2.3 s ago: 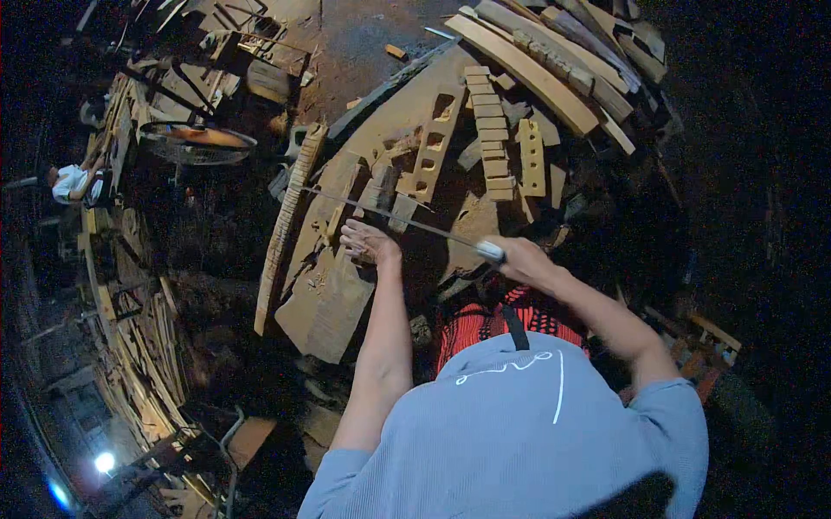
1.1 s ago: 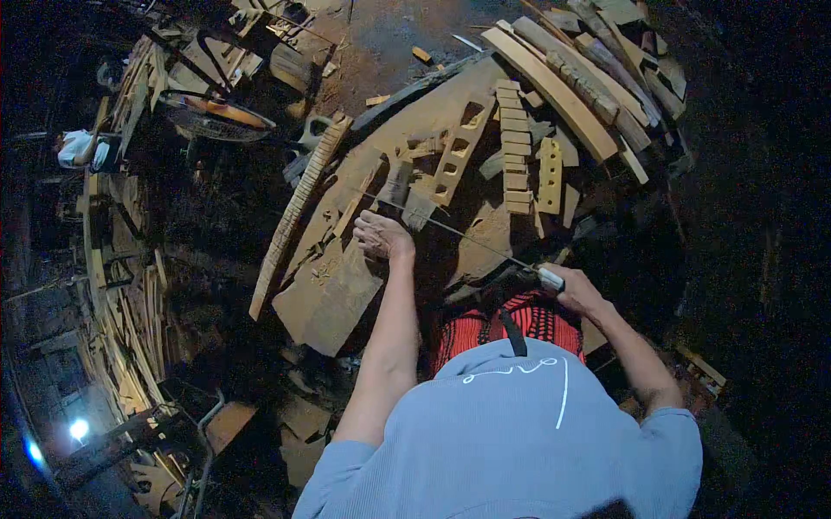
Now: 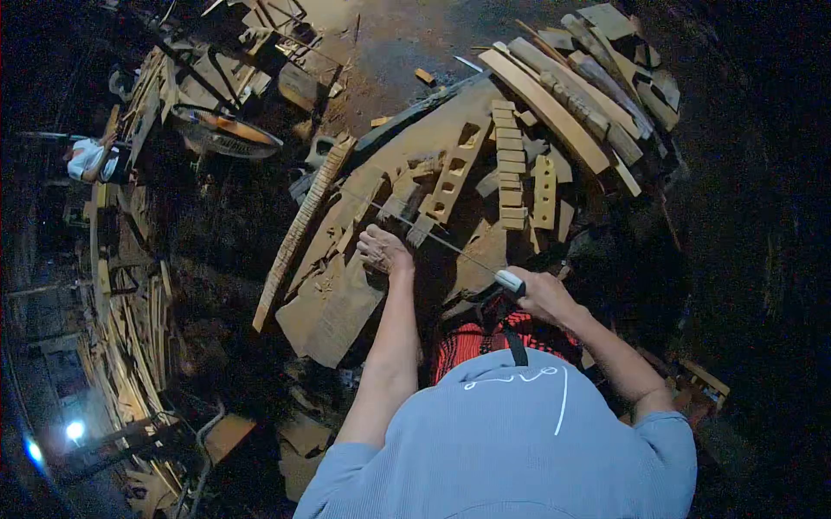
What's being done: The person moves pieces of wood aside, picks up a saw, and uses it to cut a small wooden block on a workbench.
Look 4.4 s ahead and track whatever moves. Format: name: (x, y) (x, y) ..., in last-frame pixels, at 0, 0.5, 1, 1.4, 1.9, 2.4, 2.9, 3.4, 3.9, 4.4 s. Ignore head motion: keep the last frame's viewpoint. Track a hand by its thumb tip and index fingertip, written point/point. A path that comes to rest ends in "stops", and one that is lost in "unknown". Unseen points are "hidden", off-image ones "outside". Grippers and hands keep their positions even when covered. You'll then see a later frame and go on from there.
long hand saw with silver handle: (428, 235) (396, 223) (397, 222) (422, 233) (393, 221) (393, 220) (424, 239) (429, 239) (408, 229) (405, 226)
right hand: (518, 301)/(509, 274) (475, 274)/(462, 251) (474, 275)/(460, 253) (501, 287)/(488, 269) (469, 269)/(456, 250) (471, 269)/(456, 249) (497, 290)/(490, 271) (505, 293)/(499, 277) (487, 284)/(481, 271) (483, 281)/(468, 260)

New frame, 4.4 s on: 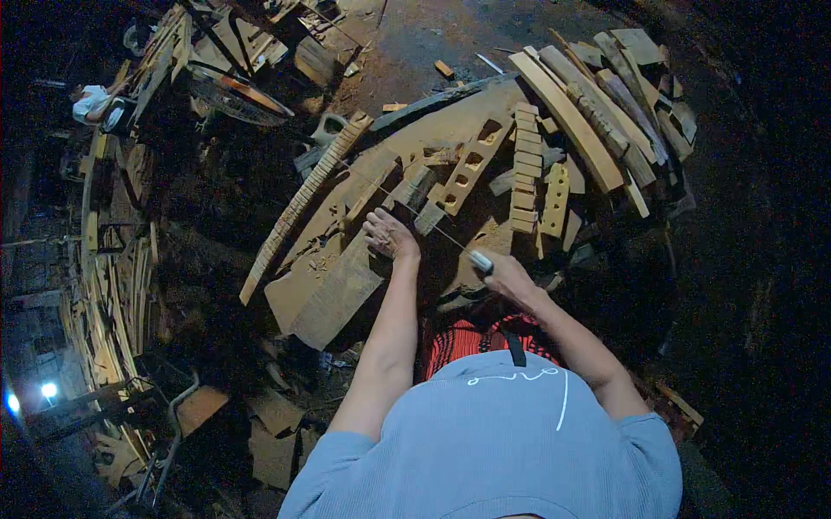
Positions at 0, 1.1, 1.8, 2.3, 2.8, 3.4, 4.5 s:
long hand saw with silver handle: (415, 213) (453, 239) (453, 237) (429, 220) (419, 212) (420, 213) (434, 221)
right hand: (487, 279)/(475, 256) (535, 309)/(525, 285) (532, 310)/(526, 286) (507, 285)/(495, 259) (497, 280)/(485, 255) (501, 281)/(488, 258) (517, 293)/(503, 267)

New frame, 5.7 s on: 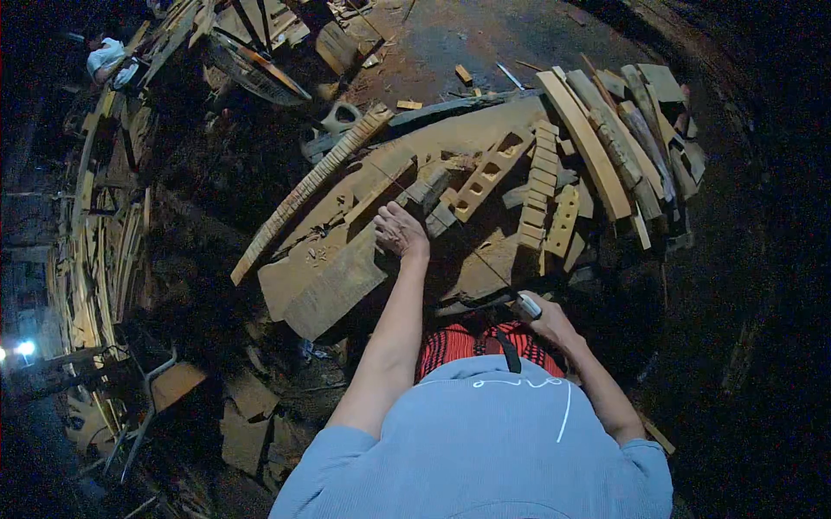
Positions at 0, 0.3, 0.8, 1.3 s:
long hand saw with silver handle: (457, 234) (433, 216) (434, 217) (467, 242)
right hand: (526, 317)/(522, 295) (503, 287)/(494, 264) (506, 294)/(496, 272) (531, 310)/(525, 289)

